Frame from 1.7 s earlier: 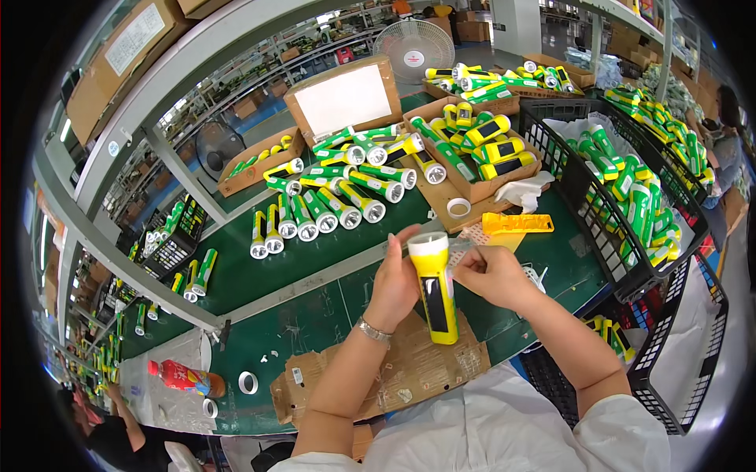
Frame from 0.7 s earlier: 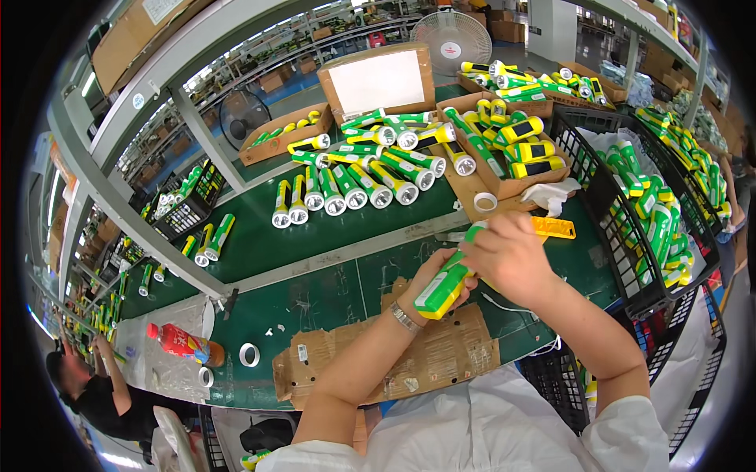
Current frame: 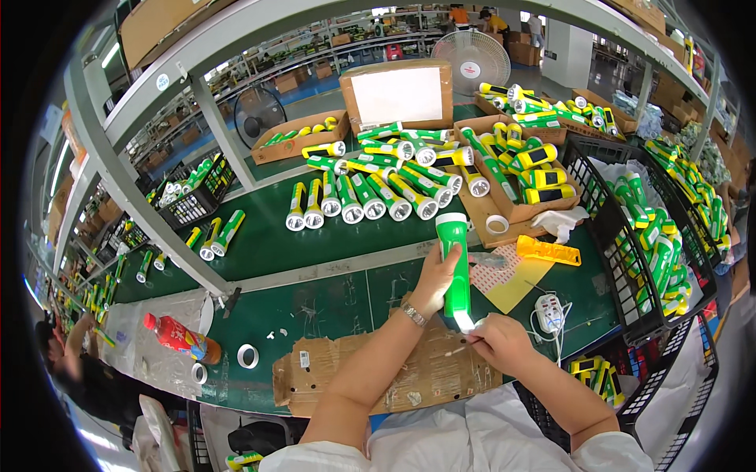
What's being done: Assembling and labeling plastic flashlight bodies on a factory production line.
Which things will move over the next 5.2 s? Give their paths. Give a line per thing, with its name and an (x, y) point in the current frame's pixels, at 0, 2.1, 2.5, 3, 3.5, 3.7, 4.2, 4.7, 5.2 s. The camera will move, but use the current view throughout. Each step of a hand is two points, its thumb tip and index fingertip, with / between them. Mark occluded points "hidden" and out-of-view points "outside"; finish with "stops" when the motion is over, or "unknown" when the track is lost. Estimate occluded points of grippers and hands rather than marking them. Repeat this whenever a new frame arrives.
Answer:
green and yellow flashlight: (455, 269) (586, 410) hidden hidden hidden hidden hidden hidden hidden
green and yellow flashlight: hidden (435, 202) (469, 260) (457, 284) (473, 311) (475, 315) (471, 305) (474, 284) (450, 282)
thin swab stick: (458, 349) hidden (615, 365) (572, 339) (502, 297) (504, 301) hidden hidden hidden
white charging cable: (537, 336) (537, 336) (537, 336) (497, 305) (499, 293) (504, 294) hidden hidden hidden
left hand: (461, 244)/(462, 246) (435, 220)/(432, 189) (480, 273)/(463, 238) (476, 305)/(451, 255) (468, 274)/(471, 250) (467, 278)/(472, 254) (484, 286)/(474, 248) (491, 294)/(470, 245) (446, 260)/(467, 266)
right hand: (472, 341)/(475, 335) (594, 418)/(581, 419) (599, 350)/(600, 346) (494, 316)/(502, 312) (496, 302)/(502, 299) (495, 306)/(503, 300) (497, 302)/(504, 301) (497, 284)/(503, 288) (502, 299)/(500, 289)

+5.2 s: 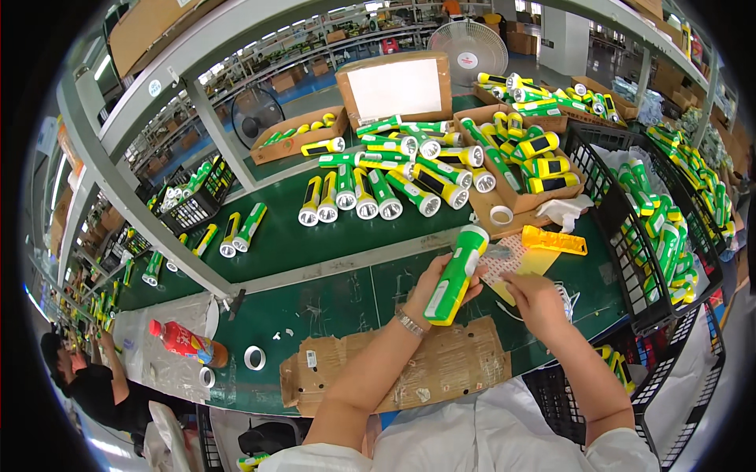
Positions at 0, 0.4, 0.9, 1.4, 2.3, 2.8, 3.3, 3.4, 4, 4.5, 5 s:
green and yellow flashlight: (456, 276) (457, 303) (454, 276) (456, 275) (561, 246) (660, 222) hidden hidden hidden hidden hidden
green and yellow flashlight: (411, 192) (411, 192) (411, 192) (411, 192) (411, 192) (430, 190) (482, 243) (479, 260) (479, 300) (506, 310) (514, 306)
thin swab stick: hidden hidden (464, 340) (463, 335) hidden hidden hidden (545, 277) (516, 291) (515, 289) (518, 268)
white charging cable: hidden hidden (524, 317) (524, 317) (524, 317) (524, 317) (524, 317) (524, 317) (503, 301) (513, 297) hidden
left hand: (451, 254)/(473, 259) (467, 263)/(484, 277) (462, 253)/(464, 252) (457, 253)/(463, 255) (451, 238)/(453, 217) (428, 209)/(438, 197) (488, 265)/(461, 224) (485, 275)/(466, 230) (468, 259)/(465, 232) (489, 265)/(492, 253) (508, 279)/(499, 247)
right hand: (508, 292)/(506, 281) (477, 288)/(480, 279) (470, 339)/(472, 332) (467, 338)/(470, 332) (553, 296)/(542, 282) (665, 229)/(651, 231) (637, 229)/(628, 226) (574, 266)/(566, 261) (505, 305)/(505, 303) (515, 302)/(523, 303) (522, 296)/(529, 295)

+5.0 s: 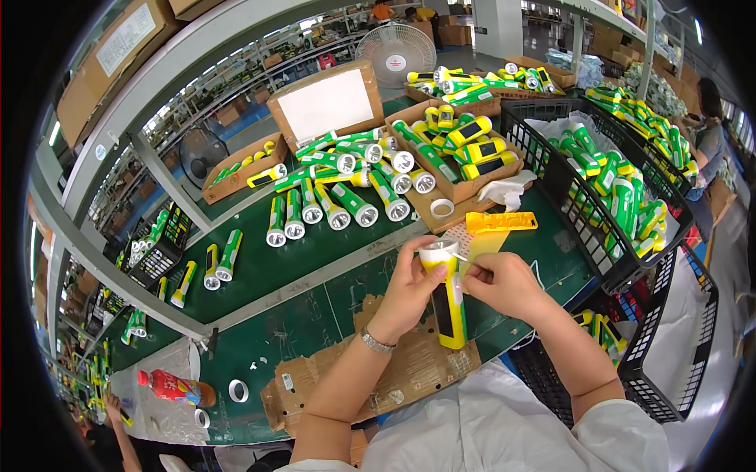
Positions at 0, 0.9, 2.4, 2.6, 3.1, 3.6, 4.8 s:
green and yellow flashlight: (446, 295) (414, 278) (403, 275) (402, 276) (410, 269) (439, 256) hidden
green and yellow flashlight: (352, 203) (352, 203) (352, 203) (352, 203) (352, 203) (352, 203) (396, 249)
thin swab stick: (458, 256) (458, 275) (427, 343) (427, 344) hidden hidden hidden
left hand: (448, 270)/(435, 240) (409, 254)/(433, 255) (403, 249)/(412, 253) (403, 251)/(411, 253) (413, 246)/(413, 245) (405, 226)/(409, 217) (419, 265)/(382, 237)
right hand: (468, 283)/(476, 281) (468, 285)/(467, 275) (429, 329)/(433, 323) (426, 330)/(431, 325) (425, 286)/(423, 299) (469, 274)/(457, 282) (508, 233)/(505, 220)

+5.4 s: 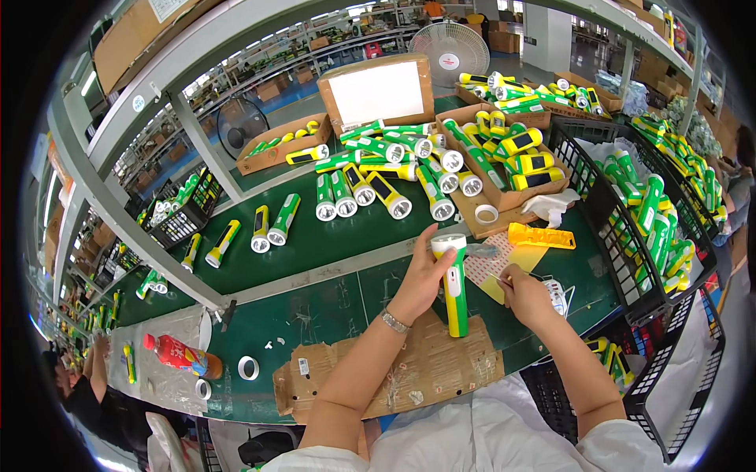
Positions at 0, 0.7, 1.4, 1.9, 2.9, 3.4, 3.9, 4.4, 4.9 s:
green and yellow flashlight: (454, 286) (467, 296) (468, 293) (428, 264) (442, 274) (433, 269) (435, 272) (557, 217) (649, 190)
green and yellow flashlight: (389, 195) (389, 195) (389, 195) (389, 195) (389, 195) (389, 195) (389, 195) (389, 195) (423, 186)
thin swab stick: hidden (490, 283) (481, 272) (495, 278) (451, 301) (452, 350) hidden hidden hidden
white charging cable: (505, 298) (484, 280) hidden hidden hidden (515, 318) stops
left hand: (453, 251)/(440, 227) (462, 260)/(460, 239) (474, 274)/(462, 239) (447, 255)/(423, 232) (444, 250)/(448, 251) (435, 249)/(438, 250) (434, 249)/(440, 256) (442, 224)/(446, 207) (419, 209)/(417, 186)
right hand: (503, 286)/(508, 279) (487, 288)/(494, 285) (492, 284)/(498, 282) (500, 283)/(505, 284) (460, 316)/(461, 310) (453, 336)/(457, 331) (449, 319)/(464, 307) (547, 267)/(537, 258) (648, 189)/(636, 199)

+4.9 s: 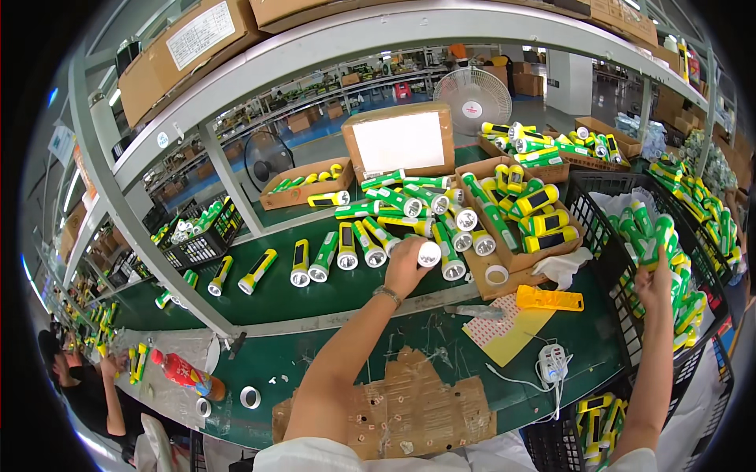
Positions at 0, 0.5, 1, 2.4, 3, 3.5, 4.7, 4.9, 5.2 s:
green and yellow flashlight: (426, 253) (438, 302) (444, 329) (460, 362) (431, 326) (440, 346) (428, 332) (432, 334) (432, 338)
thin swab stick: hidden hidden (482, 364) hidden (478, 366) hidden (437, 415) stops
left hand: (427, 267)/(426, 244) (448, 294)/(429, 264) (431, 314)/(431, 282) (452, 320)/(462, 305) (441, 310)/(437, 294) (445, 318)/(468, 329) (439, 309)/(443, 304) (440, 311)/(448, 313) (439, 311)/(448, 315)
right hand: (658, 243)/(645, 254) (628, 238)/(620, 234) (493, 368)/(500, 362) (482, 354)/(486, 353) (483, 372)/(482, 369) (474, 338)/(473, 326) (447, 398)/(451, 394) (446, 396)/(451, 394) (441, 392)/(447, 392)

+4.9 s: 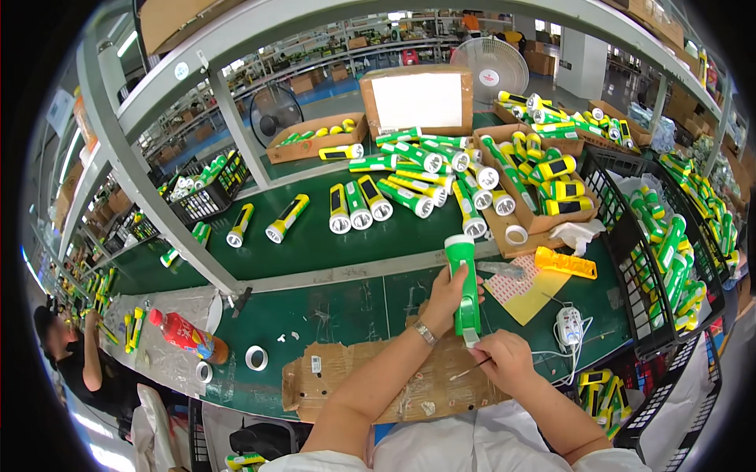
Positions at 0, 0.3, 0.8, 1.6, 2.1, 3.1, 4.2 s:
green and yellow flashlight: (464, 286) (463, 289) (489, 294) (599, 418) hidden hidden hidden
green and yellow flashlight: (468, 209) (468, 209) (468, 209) (457, 203) (453, 219) (500, 300) (500, 311)
thin swab stick: (468, 371) (464, 369) hidden hidden hidden hidden (517, 285)
white charging cable: (547, 353) (547, 353) (547, 353) (547, 353) (547, 353) (515, 309) hidden
left hand: (467, 265)/(472, 268) (465, 264)/(471, 270) (486, 273)/(498, 274) (472, 224)/(465, 211) (453, 237)/(437, 216) (504, 260)/(495, 243) (515, 289)/(505, 261)
right hand: (473, 351)/(481, 349) (468, 348)/(477, 347) (505, 314)/(479, 328) (598, 426)/(585, 427) (626, 405)/(627, 404) (522, 314)/(520, 307) (526, 306)/(532, 303)

